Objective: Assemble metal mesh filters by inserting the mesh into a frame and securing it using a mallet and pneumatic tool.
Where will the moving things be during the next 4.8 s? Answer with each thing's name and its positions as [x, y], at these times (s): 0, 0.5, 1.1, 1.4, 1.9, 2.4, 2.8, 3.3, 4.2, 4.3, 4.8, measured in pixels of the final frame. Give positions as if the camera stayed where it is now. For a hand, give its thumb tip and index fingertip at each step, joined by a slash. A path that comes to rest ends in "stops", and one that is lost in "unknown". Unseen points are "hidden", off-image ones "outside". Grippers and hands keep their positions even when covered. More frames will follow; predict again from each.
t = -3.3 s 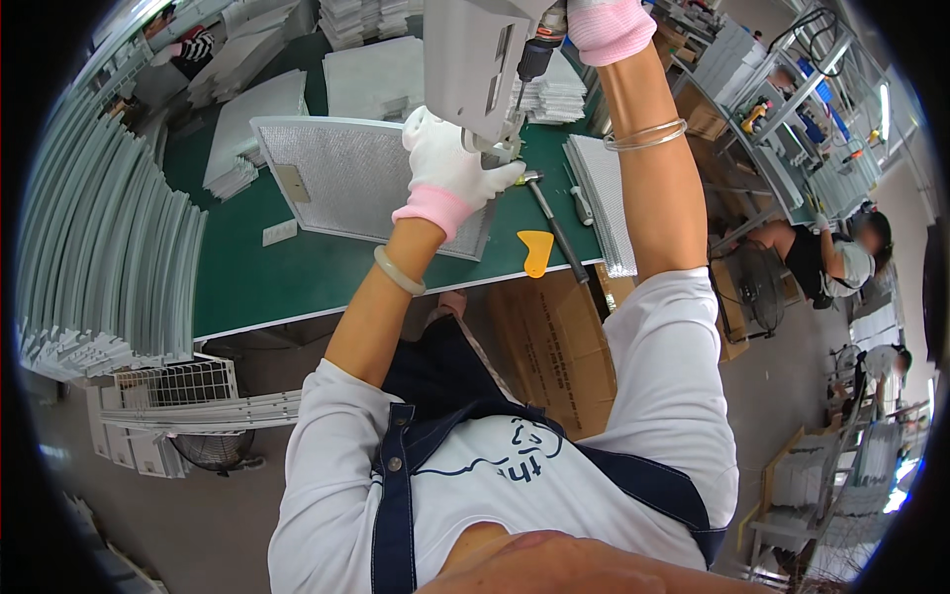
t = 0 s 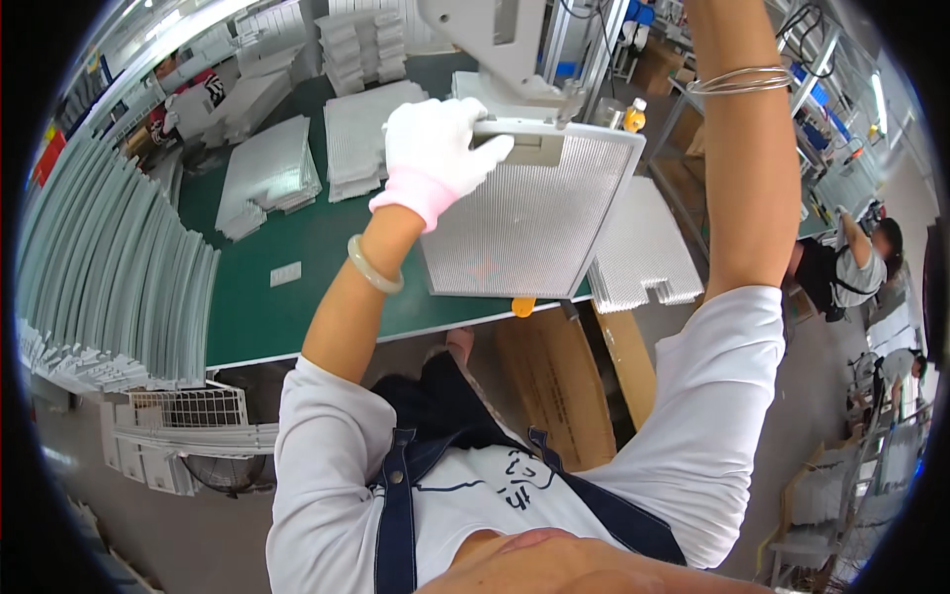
framed metal mesh filter: [527, 212] [524, 207] [524, 212] [527, 213] [524, 213] [517, 212] [519, 204] [422, 175] [376, 266] stops
gray pneumatic tool: [497, 42] [443, 23] [476, 19] [483, 21] [473, 25] [498, 11] [540, 29] hidden hidden hidden hidden
mallet with yellow and black head: [567, 307] [567, 307] [567, 307] [567, 307] [567, 307] [567, 307] [567, 307] [567, 307] [499, 247] [456, 278] [314, 325]
left hand: [503, 141]/[472, 125] [508, 139]/[475, 123] [520, 143]/[470, 123] [531, 146]/[474, 119] [526, 141]/[475, 126] [524, 140]/[490, 121] [526, 135]/[501, 119] [311, 117]/[308, 113] [288, 282]/[287, 280] [304, 280]/[299, 273] [312, 287]/[306, 274]

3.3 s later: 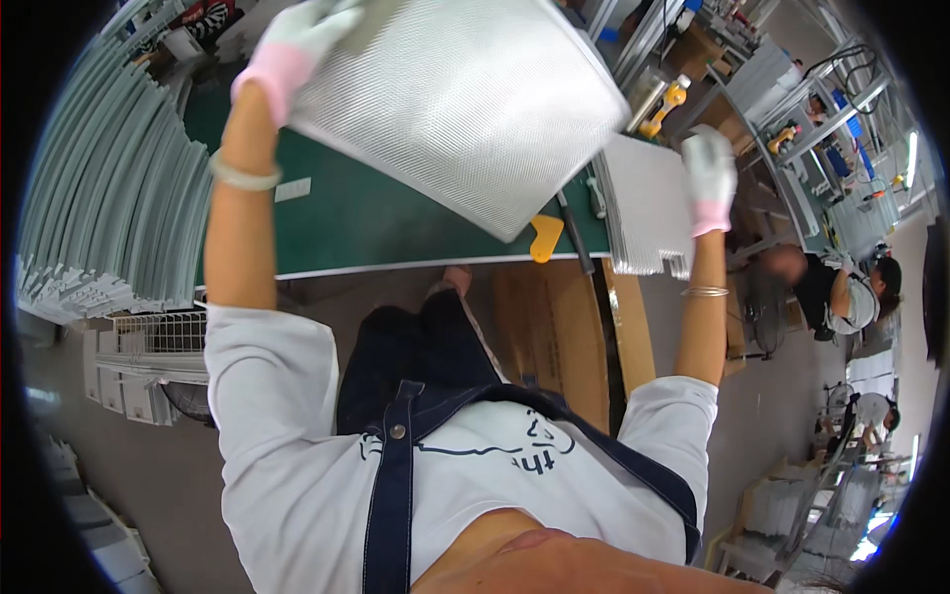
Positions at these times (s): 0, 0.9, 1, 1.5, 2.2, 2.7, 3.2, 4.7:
framed metal mesh filter: [453, 104] [382, 197] [392, 191] [400, 193] [403, 207] [410, 209] [410, 210] [398, 207]
mallet with yellow and black head: [572, 227] [525, 190] [480, 216] [328, 253] [373, 172] [330, 154] [493, 135] [546, 216]
left hand: [342, 30]/[337, 27] [287, 208]/[286, 207] [304, 207]/[299, 199] [313, 213]/[307, 200] [326, 233]/[314, 223] [323, 231]/[314, 230] [316, 229]/[307, 229] [301, 224]/[293, 222]
right hand: [682, 140]/[686, 129] [528, 200]/[531, 208] [487, 223]/[488, 227] [333, 254]/[346, 249] [382, 174]/[393, 180] [332, 157]/[349, 160] [485, 132]/[496, 140] [537, 214]/[539, 223]

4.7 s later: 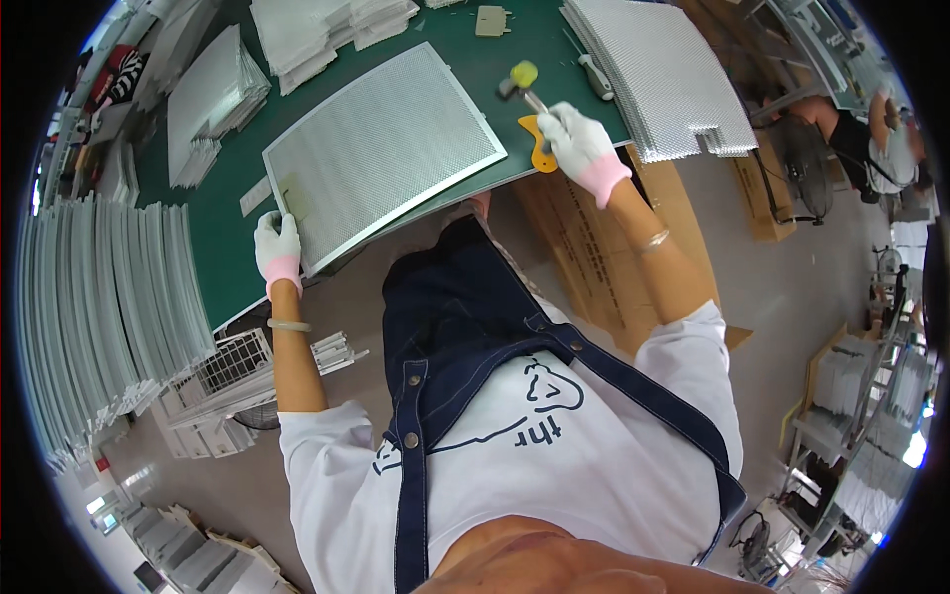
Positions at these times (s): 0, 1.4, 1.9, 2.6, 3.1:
mallet with yellow and black head: [549, 119] [578, 104] stops
right hand: [537, 119]/[544, 126] [422, 126]/[407, 116] [433, 148]/[424, 138] [241, 119]/[245, 94] [236, 113]/[241, 90]

